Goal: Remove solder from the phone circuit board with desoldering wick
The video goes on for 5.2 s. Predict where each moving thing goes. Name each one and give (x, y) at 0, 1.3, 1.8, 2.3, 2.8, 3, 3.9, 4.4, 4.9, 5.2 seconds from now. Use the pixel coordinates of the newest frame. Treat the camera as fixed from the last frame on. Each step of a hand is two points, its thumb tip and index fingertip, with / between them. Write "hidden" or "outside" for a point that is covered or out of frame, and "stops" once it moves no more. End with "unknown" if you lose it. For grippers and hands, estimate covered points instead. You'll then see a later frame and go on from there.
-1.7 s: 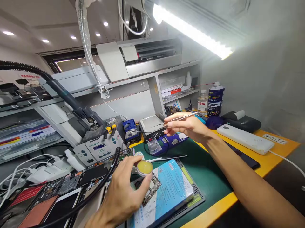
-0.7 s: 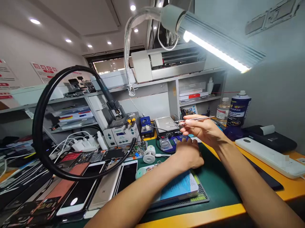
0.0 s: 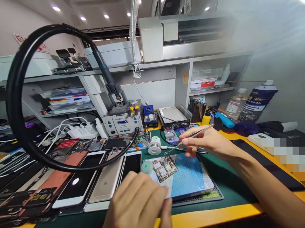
metal tweezers: (190, 137) (181, 142) (184, 142) (183, 142) (183, 143) (183, 142) (185, 143) (187, 143) (215, 116) (213, 120)
left hand: (152, 185)/(162, 186) (140, 173)/(147, 160) (144, 172)/(148, 162) (144, 171)/(148, 161) (144, 171)/(148, 161) (144, 171)/(148, 161) (144, 171)/(148, 161) (144, 171)/(147, 159) stops
right hand: (181, 142)/(178, 140) (172, 149)/(172, 149) (172, 151)/(173, 150) (172, 151)/(172, 150) (172, 151)/(172, 151) (172, 151)/(172, 150) (175, 153)/(174, 150) (179, 150)/(177, 148) (202, 114)/(201, 116) (197, 118)/(196, 118)

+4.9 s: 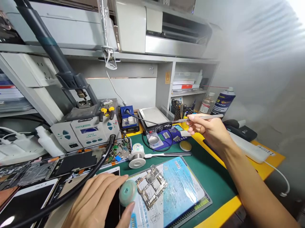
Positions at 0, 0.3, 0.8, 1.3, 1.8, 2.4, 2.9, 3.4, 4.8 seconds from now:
round tin of yellow flux: (185, 146) (185, 146) (185, 146) (185, 146) (185, 146) (172, 130) hidden hidden hidden
metal tweezers: (199, 118) (196, 122) (183, 125) (187, 127) (180, 122) (171, 116) hidden hidden hidden
right hand: (188, 117)/(186, 119) (181, 121)/(179, 120) (179, 122)/(177, 121) (184, 128)/(183, 125) (182, 145)/(182, 140) (172, 137)/(172, 131) (157, 146)/(158, 140) (156, 145)/(156, 139) (153, 142)/(154, 137)

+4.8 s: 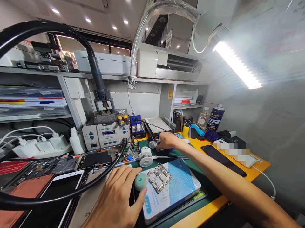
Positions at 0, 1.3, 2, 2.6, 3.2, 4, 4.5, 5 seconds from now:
metal tweezers: hidden (185, 131) (190, 133) (174, 144) stops
soldering iron: (137, 120) (137, 120) (137, 120) (137, 120) (138, 120) (173, 120) (174, 133) (175, 134)
left hand: (142, 185)/(143, 172) (144, 185)/(143, 171) (144, 184)/(143, 170) (143, 185)/(144, 169) (141, 185)/(143, 170) (142, 185)/(142, 170) (147, 187)/(146, 167) (161, 185)/(163, 167)
right hand: (158, 147)/(158, 143) (181, 131)/(180, 130) (184, 147)/(183, 144) (181, 140)/(181, 138) (133, 122)/(134, 119) (181, 115)/(177, 115) (176, 126)/(172, 127) (178, 126)/(174, 127)

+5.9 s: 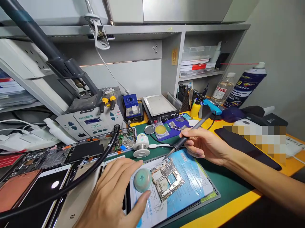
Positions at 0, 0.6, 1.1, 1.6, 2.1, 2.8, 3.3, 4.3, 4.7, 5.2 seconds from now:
green desoldering wick spool: (142, 179) (143, 182) (143, 182) (144, 182) (143, 181) (142, 184) stops
soldering iron: (191, 133) (188, 139) (186, 141) (185, 141) (184, 141) (184, 144) stops
left hand: (142, 186)/(144, 166) (142, 185)/(145, 168) (143, 185)/(146, 168) (144, 187)/(145, 170) (143, 187)/(145, 169) (144, 188)/(146, 171) (146, 190)/(145, 172) stops
right hand: (181, 132)/(186, 139) (181, 140)/(188, 145) (180, 142)/(187, 146) (180, 143)/(186, 147) stops

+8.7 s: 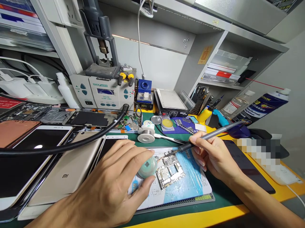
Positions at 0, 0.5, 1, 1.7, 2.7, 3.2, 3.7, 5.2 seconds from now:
green desoldering wick spool: (148, 167) (148, 166) (148, 167) (147, 163) (146, 162) (147, 162) (147, 161) (147, 159)
left hand: (147, 168)/(155, 156) (147, 169)/(155, 157) (149, 170)/(157, 160) (148, 167)/(154, 158) (147, 165)/(154, 155) (147, 166)/(154, 155) (146, 166)/(155, 154) (146, 162)/(153, 150)

